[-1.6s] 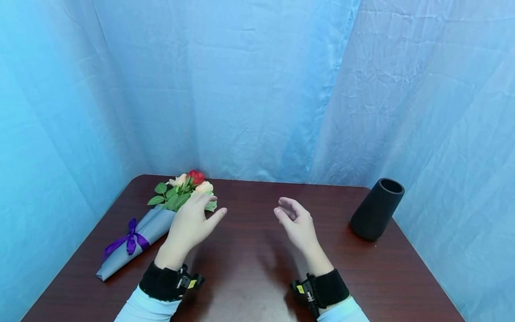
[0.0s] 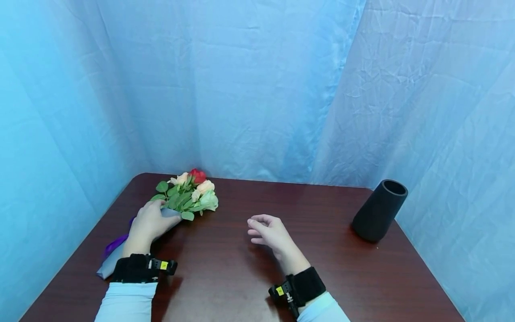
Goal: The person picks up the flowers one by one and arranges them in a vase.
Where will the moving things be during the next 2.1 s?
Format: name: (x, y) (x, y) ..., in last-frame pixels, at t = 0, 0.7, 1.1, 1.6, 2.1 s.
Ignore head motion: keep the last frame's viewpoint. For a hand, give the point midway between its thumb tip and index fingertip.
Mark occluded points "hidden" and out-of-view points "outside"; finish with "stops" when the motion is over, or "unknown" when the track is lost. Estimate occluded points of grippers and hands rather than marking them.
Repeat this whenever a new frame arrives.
purple satin ribbon: (121, 241) (121, 241) (121, 241) (134, 241) (138, 243)
left hand: (175, 209) (161, 216) (161, 217) stops
right hand: (251, 219) (230, 222) (225, 222) (225, 222) (220, 222)

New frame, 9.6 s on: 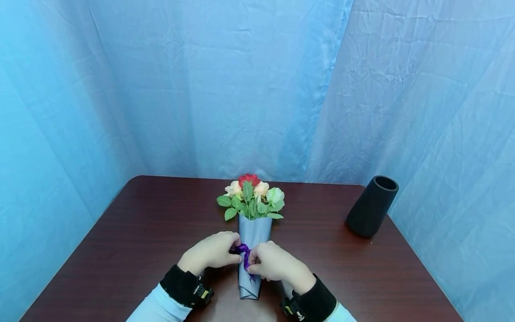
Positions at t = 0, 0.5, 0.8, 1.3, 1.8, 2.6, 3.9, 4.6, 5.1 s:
left hand: (241, 254) (240, 248) (240, 245) (243, 242) (245, 242) (247, 243) (242, 243) stops
right hand: (251, 270) (256, 260) (259, 254) (259, 247) (257, 250) (258, 252) (263, 248) (265, 246) (268, 245)

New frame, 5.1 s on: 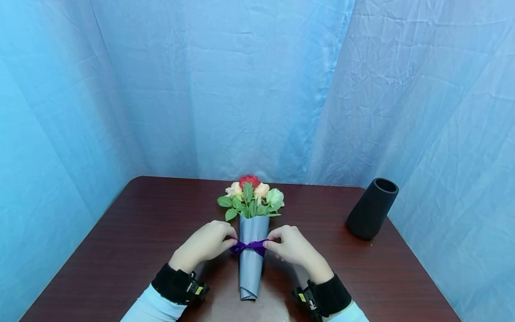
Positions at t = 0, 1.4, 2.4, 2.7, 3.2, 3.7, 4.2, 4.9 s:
left hand: (238, 242) (237, 240) (231, 238) (228, 239) (225, 239) (221, 236) (218, 233) (212, 230)
right hand: (267, 246) (276, 244) (283, 242) (286, 241) (287, 242) (288, 241) stops

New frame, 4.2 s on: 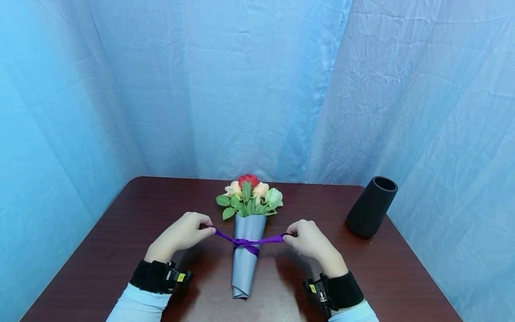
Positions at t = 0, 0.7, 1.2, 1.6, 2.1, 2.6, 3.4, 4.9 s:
left hand: (215, 231) (209, 229) (206, 222) (201, 212) (189, 214) (186, 228) (190, 229) (202, 210)
right hand: (287, 239) (289, 239) (290, 233) (296, 223) (308, 221) (313, 228) (313, 245) (296, 209)

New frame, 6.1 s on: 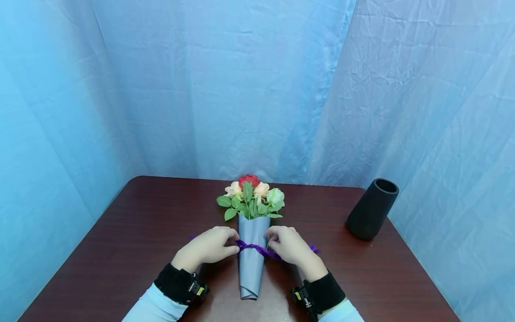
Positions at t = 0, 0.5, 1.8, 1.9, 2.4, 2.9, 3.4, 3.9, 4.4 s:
left hand: (241, 245) (244, 250) (239, 250) (241, 250) (247, 251) (249, 250) (247, 248) (239, 244) (227, 234)
right hand: (269, 239) (259, 249) (266, 247) (266, 247) (260, 250) (260, 249) (264, 247) (273, 241) (281, 235)

